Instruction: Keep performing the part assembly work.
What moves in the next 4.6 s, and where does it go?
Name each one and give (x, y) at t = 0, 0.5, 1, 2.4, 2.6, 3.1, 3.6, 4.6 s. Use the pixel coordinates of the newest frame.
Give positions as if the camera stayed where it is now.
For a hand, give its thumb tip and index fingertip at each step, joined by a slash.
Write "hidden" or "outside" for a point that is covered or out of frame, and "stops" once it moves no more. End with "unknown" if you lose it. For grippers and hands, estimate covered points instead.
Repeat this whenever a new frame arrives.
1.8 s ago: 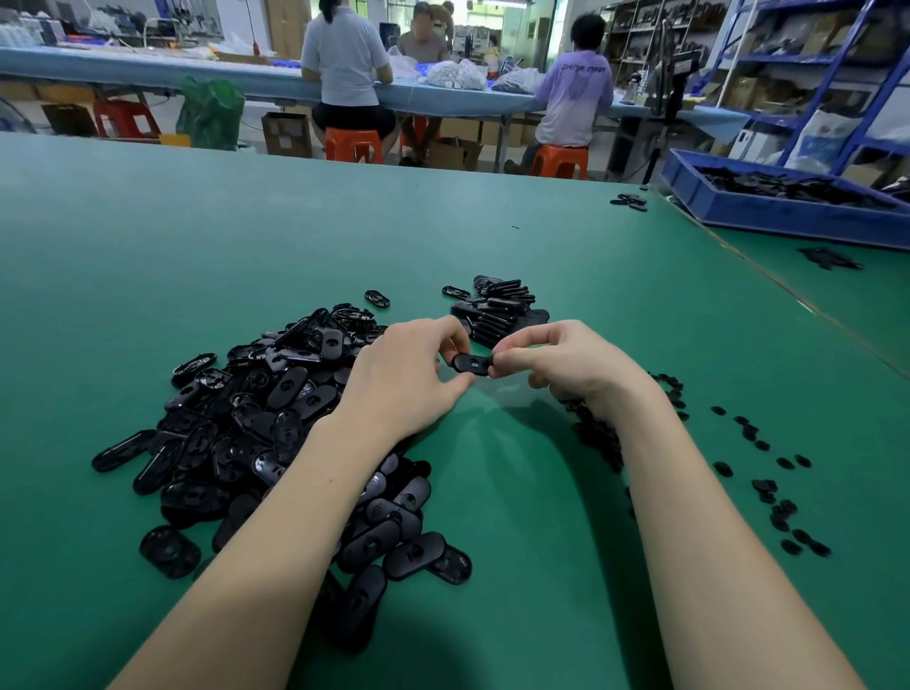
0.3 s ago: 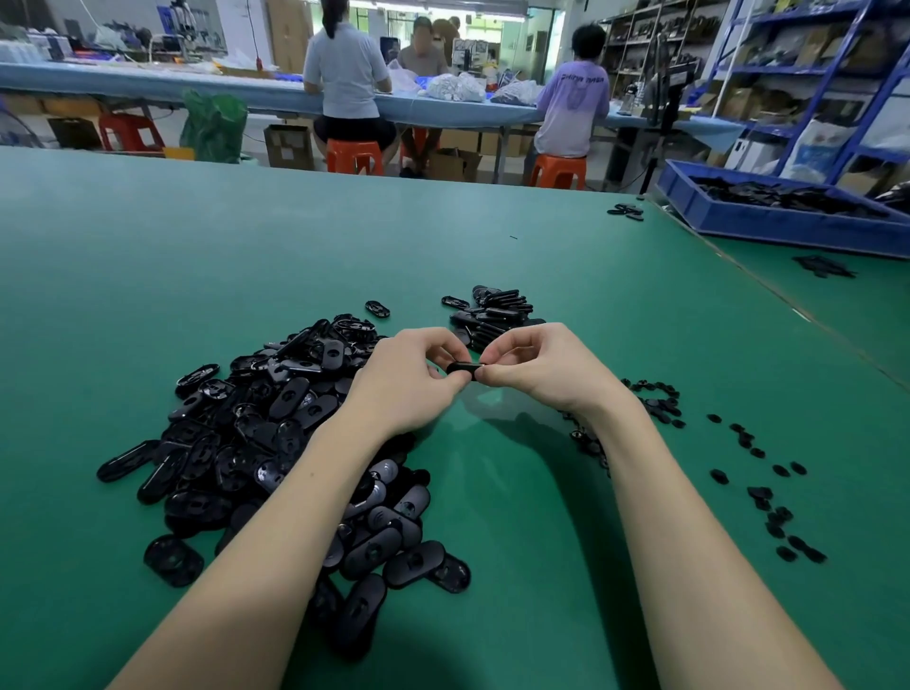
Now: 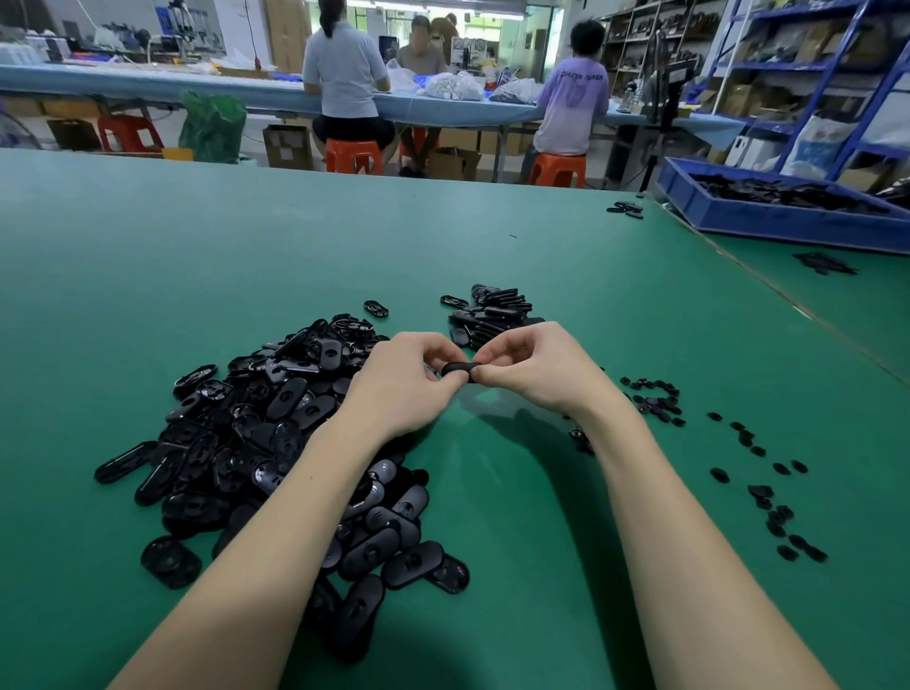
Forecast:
black oval plastic plate: (459, 368) (458, 364) (459, 364) (490, 298) hidden hidden hidden hidden
black oval plastic plate: hidden hidden hidden (423, 370) (425, 370) (463, 369) (472, 382) (470, 357)
left hand: (464, 372)/(465, 369) (466, 370)/(468, 367) (465, 365)/(467, 366) (399, 333)/(430, 339) (397, 336)/(430, 342) (457, 362)/(465, 350) (463, 379)/(483, 367) (466, 373)/(467, 351)
right hand: (473, 372)/(477, 369) (471, 374)/(478, 373) (473, 374)/(482, 373) (497, 298)/(494, 293) (430, 369)/(428, 356) (477, 364)/(468, 360) (572, 349)/(559, 352) (488, 358)/(489, 354)

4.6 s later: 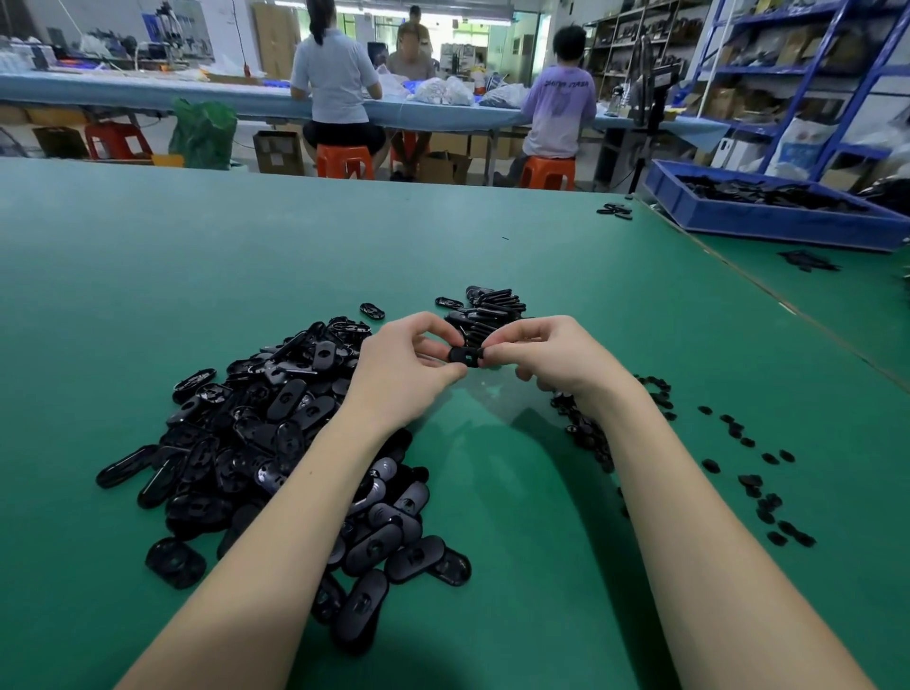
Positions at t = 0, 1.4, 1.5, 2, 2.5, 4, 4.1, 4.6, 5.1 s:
black oval plastic plate: (466, 356) (456, 353) (459, 355) (455, 350) (453, 341) (492, 307) stops
black oval plastic plate: hidden hidden hidden hidden hidden (411, 389) (412, 387) (449, 370) (461, 367)
left hand: (463, 372)/(463, 350) (454, 364)/(455, 351) (454, 367)/(457, 353) (457, 363)/(454, 351) (455, 352)/(450, 342) (387, 330)/(421, 336) (386, 334)/(421, 337) (434, 356)/(451, 355) (458, 367)/(468, 351)
right hand: (484, 356)/(485, 353) (463, 356)/(476, 354) (465, 359)/(474, 358) (465, 358)/(473, 355) (461, 352)/(468, 345) (413, 394)/(403, 372) (411, 387)/(408, 376) (466, 356)/(457, 363) (555, 363)/(551, 371)

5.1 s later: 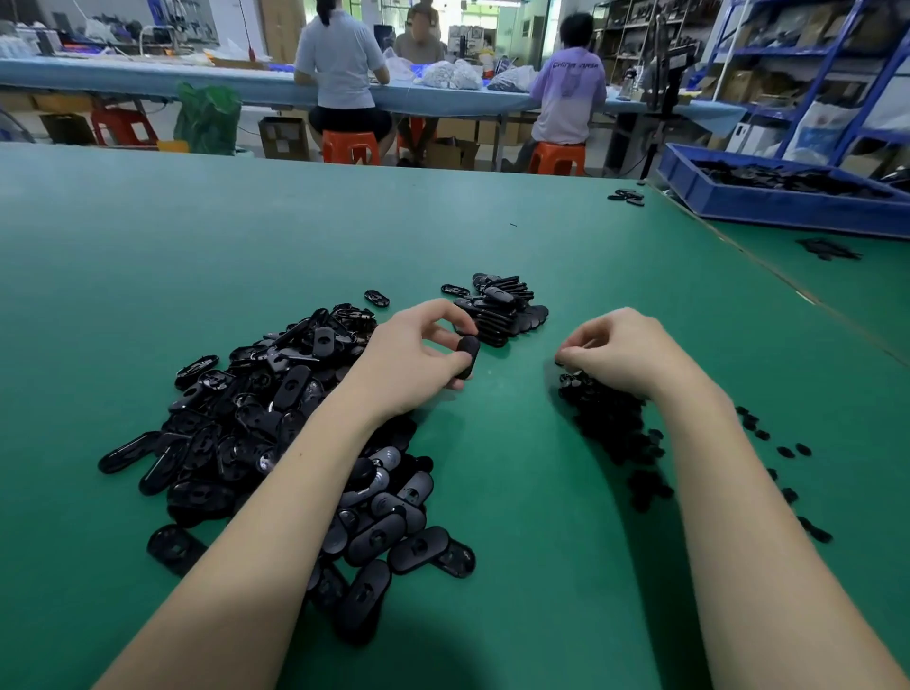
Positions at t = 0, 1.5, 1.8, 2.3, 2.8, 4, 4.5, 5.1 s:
black oval plastic plate: (466, 356) (477, 344) (473, 341) (473, 342) (473, 340) (470, 341) (474, 338) (501, 284)
left hand: (464, 355)/(474, 339) (466, 356)/(477, 333) (469, 354)/(480, 332) (469, 353)/(478, 330) (470, 354)/(474, 331) (475, 353)/(470, 339) (472, 348)/(474, 333) (497, 276)/(503, 278)
right hand: (564, 352)/(559, 361) (496, 347)/(497, 342) (482, 343)/(487, 335) (480, 348)/(491, 343) (476, 344)/(487, 337) (473, 352)/(495, 348) (508, 322)/(513, 333) (531, 317)/(529, 327)

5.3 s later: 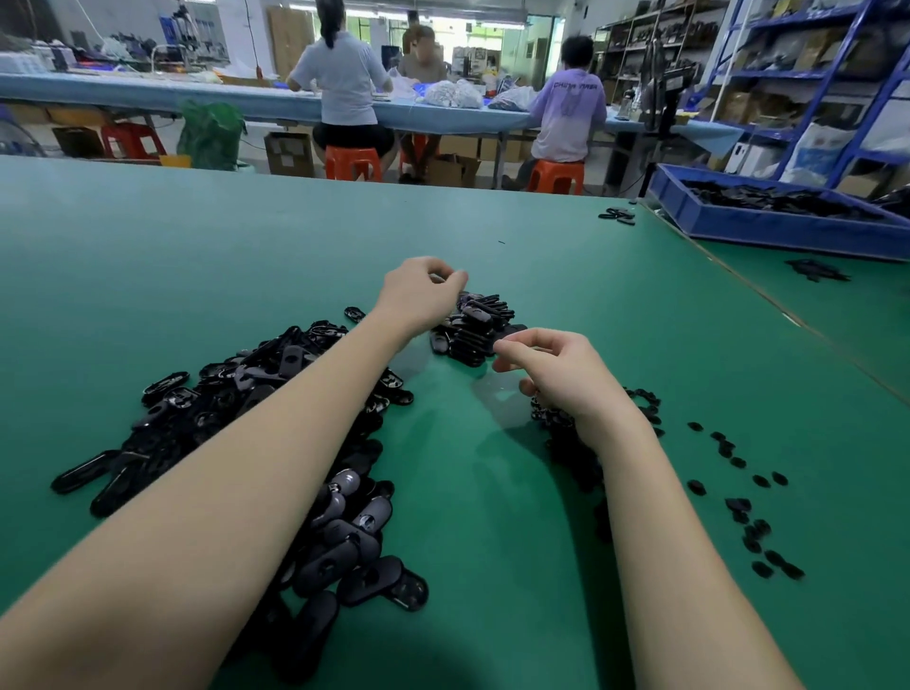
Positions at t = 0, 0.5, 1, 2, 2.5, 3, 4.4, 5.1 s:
black oval plastic plate: hidden hidden (397, 385) (454, 353) (456, 350) (458, 344) (458, 351) (455, 355)
left hand: (465, 272)/(463, 283) (429, 311)/(440, 350) (398, 294)/(425, 337) (436, 352)/(462, 344) (442, 351)/(449, 348) (444, 356)/(448, 340) (453, 365)/(454, 342) (451, 373)/(453, 355)
right hand: (499, 342)/(498, 352) (402, 396)/(405, 387) (405, 397)/(408, 402) (530, 395)/(530, 394) (521, 367)/(498, 372) (472, 366)/(470, 360) (459, 355)/(472, 358) (464, 365)/(475, 369)

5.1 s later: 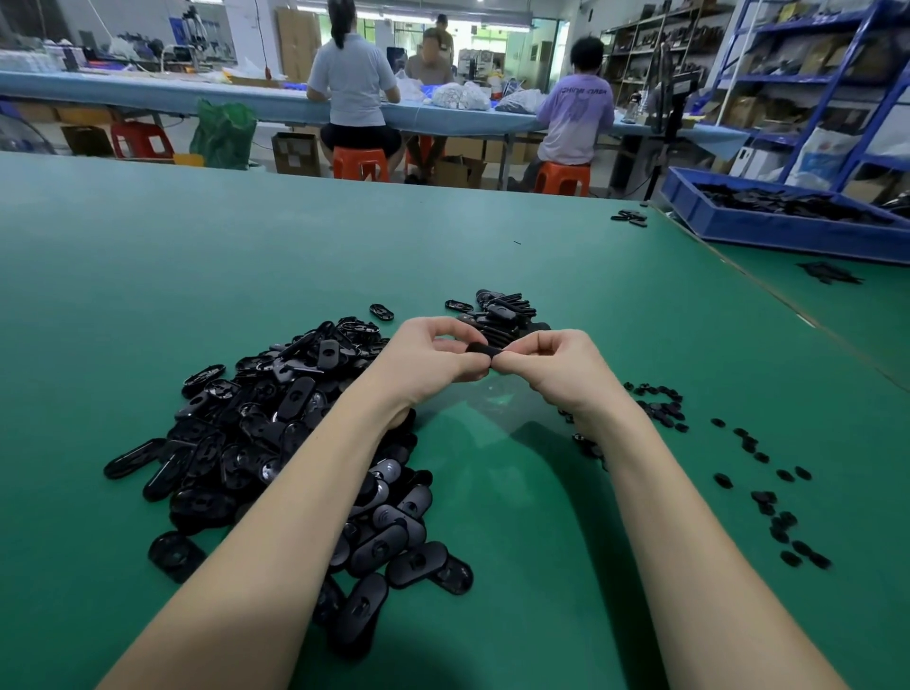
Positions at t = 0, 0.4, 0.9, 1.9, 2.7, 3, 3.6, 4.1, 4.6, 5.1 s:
black oval plastic plate: (485, 350) (482, 344) (505, 327) hidden hidden hidden hidden hidden hidden hidden
black oval plastic plate: hidden hidden hidden (437, 352) (469, 341) (482, 351) (496, 343) (500, 347) (495, 347) (485, 346)
small black round insert: hidden hidden hidden hidden (551, 369) (502, 351) (513, 340) hidden hidden hidden
left hand: (481, 367)/(483, 351) (477, 353)/(475, 337) (409, 327)/(439, 325) (449, 352)/(447, 343) (456, 359)/(478, 324) (463, 367)/(470, 338) (481, 354)/(477, 325) (487, 349)/(486, 325) (483, 347)/(489, 324) (488, 365)/(497, 344)
right hand: (492, 360)/(505, 364) (490, 355)/(501, 339) (521, 316)/(528, 328) (579, 326)/(565, 343) (555, 355)/(549, 360) (507, 354)/(504, 347) (517, 341)/(516, 338) (510, 347)/(516, 341) (497, 341)/(509, 339) (494, 349)/(506, 350)

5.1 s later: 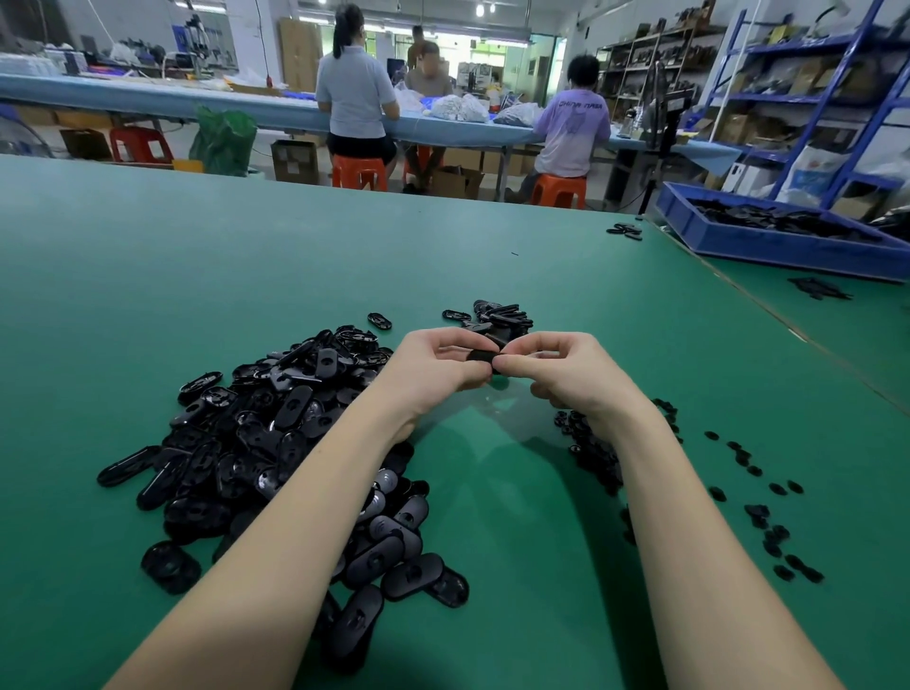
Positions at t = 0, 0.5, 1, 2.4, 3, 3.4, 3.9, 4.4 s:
left hand: (486, 376)/(495, 356) (488, 380)/(497, 364) (476, 359)/(482, 342) (474, 381)/(504, 368) (478, 378)/(495, 366) (475, 389)/(493, 373) (474, 387)/(482, 366) (480, 382)/(485, 362)
right hand: (492, 360)/(504, 362) (500, 372)/(506, 372) (490, 363)/(496, 347) (573, 358)/(562, 363) (551, 384)/(553, 381) (564, 388)/(560, 382) (533, 364)/(530, 362) (507, 370)/(501, 366)

